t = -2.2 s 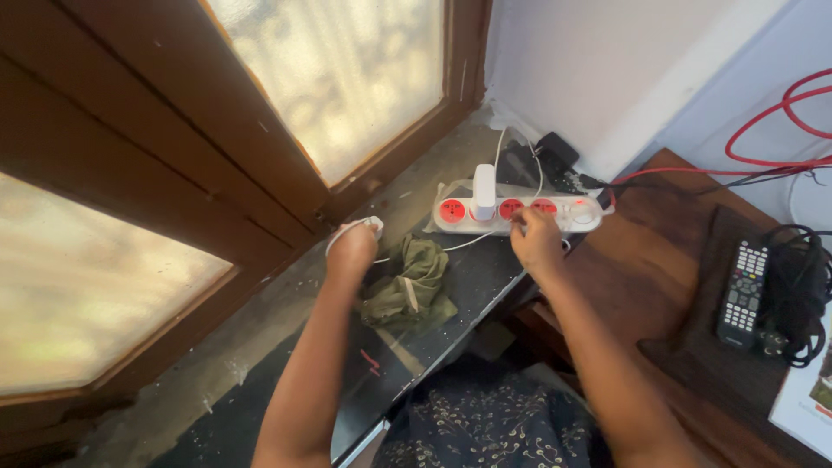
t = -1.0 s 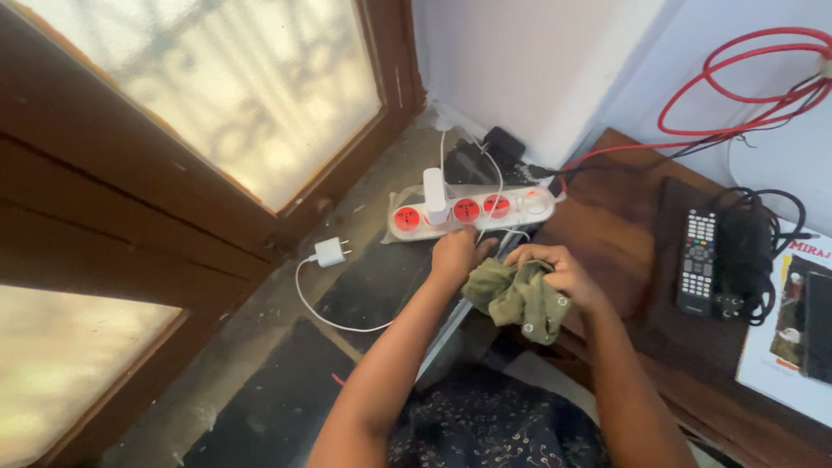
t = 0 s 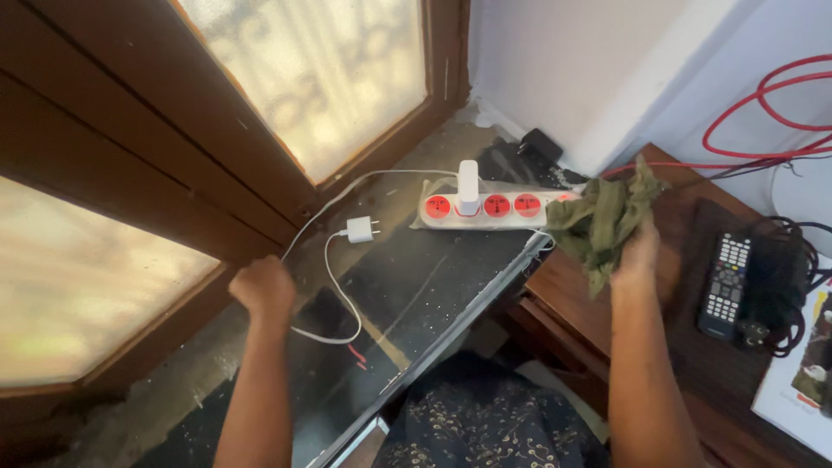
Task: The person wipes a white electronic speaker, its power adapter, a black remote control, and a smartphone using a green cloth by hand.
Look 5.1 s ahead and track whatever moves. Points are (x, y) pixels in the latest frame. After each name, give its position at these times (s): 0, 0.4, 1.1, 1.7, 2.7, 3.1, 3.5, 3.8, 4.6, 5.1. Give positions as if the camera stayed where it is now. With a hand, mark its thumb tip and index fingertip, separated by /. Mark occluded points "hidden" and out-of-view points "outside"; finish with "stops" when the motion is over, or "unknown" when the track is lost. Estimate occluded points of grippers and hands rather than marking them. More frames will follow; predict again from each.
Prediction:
green cloth: (603, 221) (556, 185) (510, 192) (505, 218) (572, 204) (552, 219) (514, 237) (557, 228) (434, 273) (434, 273)
left hand: (275, 265)/(273, 268) (437, 239)/(432, 218) (471, 234)/(453, 205) (469, 235)/(446, 193) (468, 238)/(443, 195) (468, 237)/(443, 193) (466, 238)/(442, 191) (465, 236)/(441, 191) (418, 203)/(412, 207) (422, 194)/(415, 197)
right hand: (644, 200)/(623, 188) (590, 190)/(589, 174) (502, 214)/(506, 188) (493, 239)/(497, 213) (568, 232)/(573, 221) (546, 246)/(549, 240) (543, 245)/(527, 221) (577, 232)/(568, 209) (443, 234)/(438, 217) (446, 233)/(443, 231)

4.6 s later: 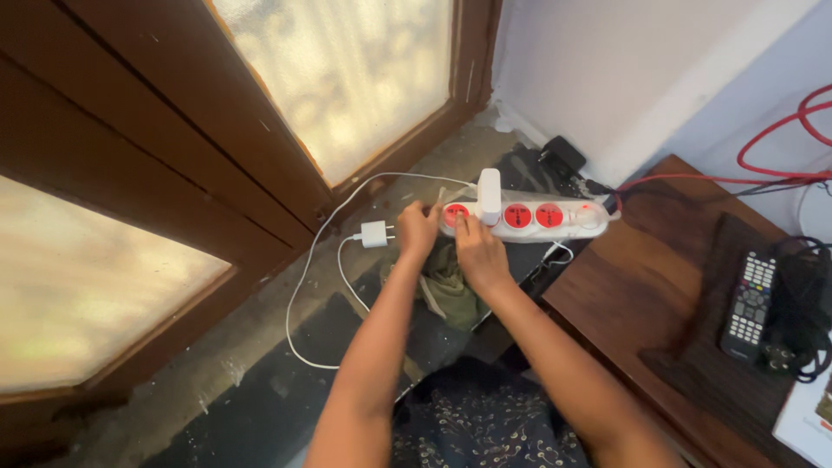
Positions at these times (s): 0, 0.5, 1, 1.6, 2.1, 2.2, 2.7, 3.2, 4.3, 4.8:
clear plastic bag: (514, 213) (514, 210) (513, 207) (515, 218) (513, 228) (516, 232) (506, 218) (501, 215) (502, 228) (507, 237)
left hand: (437, 202)/(430, 206) (440, 195)/(432, 197) (430, 187)/(425, 189) (448, 214)/(443, 199) (456, 242)/(447, 201) (448, 235)/(443, 216) (588, 221)/(584, 216) (580, 196)/(583, 196) (590, 195)/(593, 177) (437, 233)/(429, 222)
right hand: (462, 236)/(459, 218) (465, 235)/(463, 233) (464, 247)/(464, 246) (470, 254)/(462, 243) (541, 249)/(545, 243) (564, 241)/(567, 240) (578, 219)/(587, 230) (578, 226)/(574, 232) (587, 239)/(595, 239) (551, 235)/(556, 207)

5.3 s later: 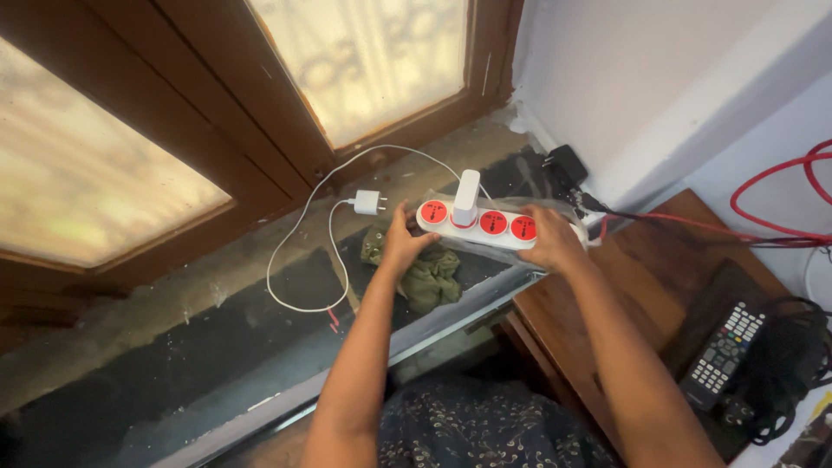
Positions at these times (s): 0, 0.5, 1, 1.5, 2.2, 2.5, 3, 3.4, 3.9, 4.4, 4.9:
white power strip with red sockets: (497, 225) (496, 218) (490, 193) (481, 225) (485, 221) (484, 221) (486, 214) (484, 214) stops
clear plastic bag: (491, 243) (488, 244) (524, 275) (529, 304) (525, 294) (530, 294) (526, 291) (563, 281) (552, 316) (550, 323) (515, 306)
left hand: (436, 237)/(404, 199) (430, 224)/(429, 195) (515, 327)/(510, 318) (533, 336)/(530, 330) (531, 257)/(540, 235) (537, 262)/(561, 230) (540, 251)/(578, 221) (537, 252)/(576, 222) (560, 255)/(568, 227) (565, 243)/(567, 240) (569, 235)/(570, 231)
right hand: (521, 253)/(528, 207) (517, 252)/(531, 209) (502, 231)/(526, 192) (502, 250)/(513, 214) (551, 262)/(568, 260) (563, 261)/(570, 252) (573, 257)/(589, 251) (602, 277)/(610, 272) (575, 276)/(596, 251) (580, 253)/(583, 248) (568, 253)/(573, 258)

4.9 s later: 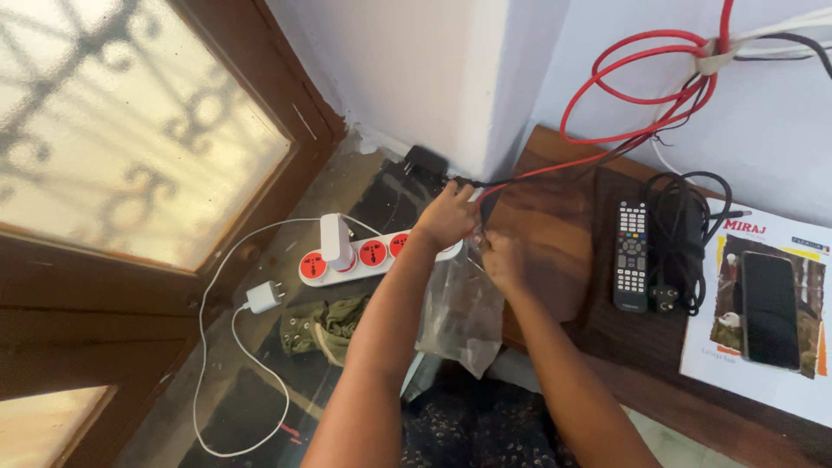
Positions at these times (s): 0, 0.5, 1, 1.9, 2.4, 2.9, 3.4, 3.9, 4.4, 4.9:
clear plastic bag: (462, 309) (460, 310) (462, 303) (489, 322) (478, 322) (476, 315) (481, 310) (472, 319) (517, 281) (488, 312)
left hand: (467, 225)/(466, 220) (468, 221)/(464, 220) (463, 219)/(462, 218) (467, 236)/(470, 231) (468, 233)/(467, 228) (476, 225)/(475, 226) (467, 226)/(469, 224) (469, 235)/(464, 235) (464, 245)/(463, 235) (479, 226)/(473, 225)
right hand: (477, 237)/(484, 238) (477, 242)/(489, 248) (491, 237)/(490, 244) (484, 226)/(482, 226) (477, 237)/(480, 235) (479, 222)/(475, 230) (480, 217)/(483, 227) (469, 241)/(468, 233) (508, 215)/(509, 213) (491, 244)/(494, 235)

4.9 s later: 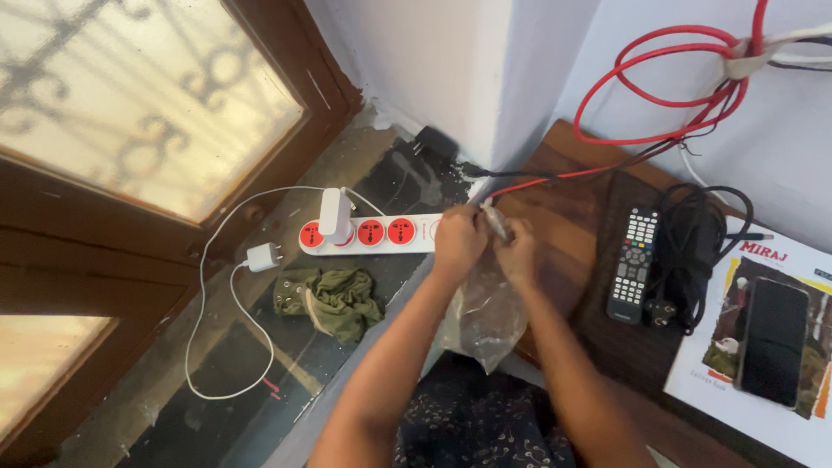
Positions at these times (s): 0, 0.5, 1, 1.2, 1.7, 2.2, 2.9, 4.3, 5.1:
clear plastic bag: (484, 306) (490, 304) (498, 305) (497, 296) (473, 302) (465, 306) (462, 302) (489, 290) (452, 296)
left hand: (484, 216)/(478, 214) (479, 213)/(477, 211) (479, 207)/(486, 202) (484, 207)/(486, 204) (480, 218)/(486, 211) (478, 213)/(481, 209) (477, 192)/(478, 195) (494, 197)/(493, 197) (497, 176)/(490, 179)
right hand: (496, 236)/(500, 227) (503, 223)/(504, 216) (498, 210)/(499, 205) (501, 209)/(505, 206) (493, 222)/(496, 221) (492, 223)/(495, 231) (478, 224)/(484, 232) (487, 211)/(496, 212) (450, 255)/(448, 248)

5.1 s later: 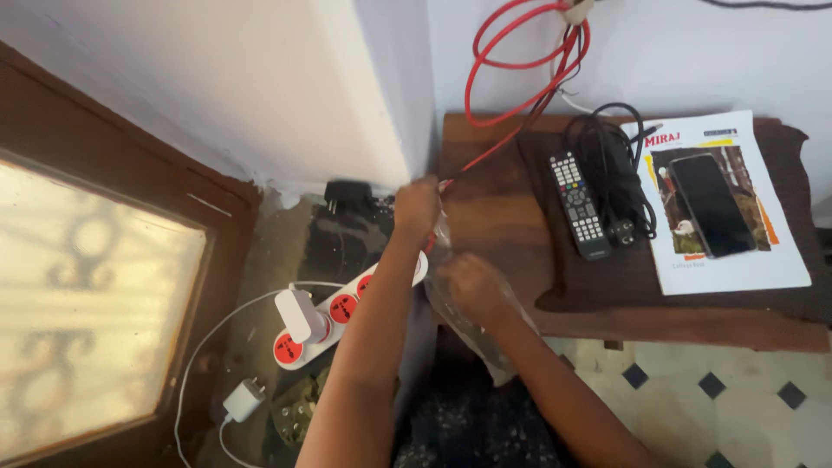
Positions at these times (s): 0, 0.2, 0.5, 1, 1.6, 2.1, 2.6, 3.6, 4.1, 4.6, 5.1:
clear plastic bag: (468, 309) (476, 309) (505, 283) (529, 273) (546, 278) (537, 276) (541, 292) (560, 250) (673, 250) (782, 254) outside
left hand: (439, 185)/(434, 190) (446, 191)/(445, 189) (444, 228)/(439, 218) (435, 184)/(430, 194) (447, 220)/(452, 210) (447, 216)/(441, 212) (444, 207)/(438, 203) (535, 228)/(538, 221) (683, 253)/(673, 226) (770, 279)/(793, 264) outside
right hand: (447, 276)/(441, 271) (453, 250)/(473, 242) (464, 229)/(470, 234) (448, 269)/(445, 259) (455, 235)/(461, 225) (455, 244)/(457, 241) (462, 264)/(459, 257) (563, 281)/(569, 240) (668, 260)/(669, 231) (782, 238)/(769, 215) outside

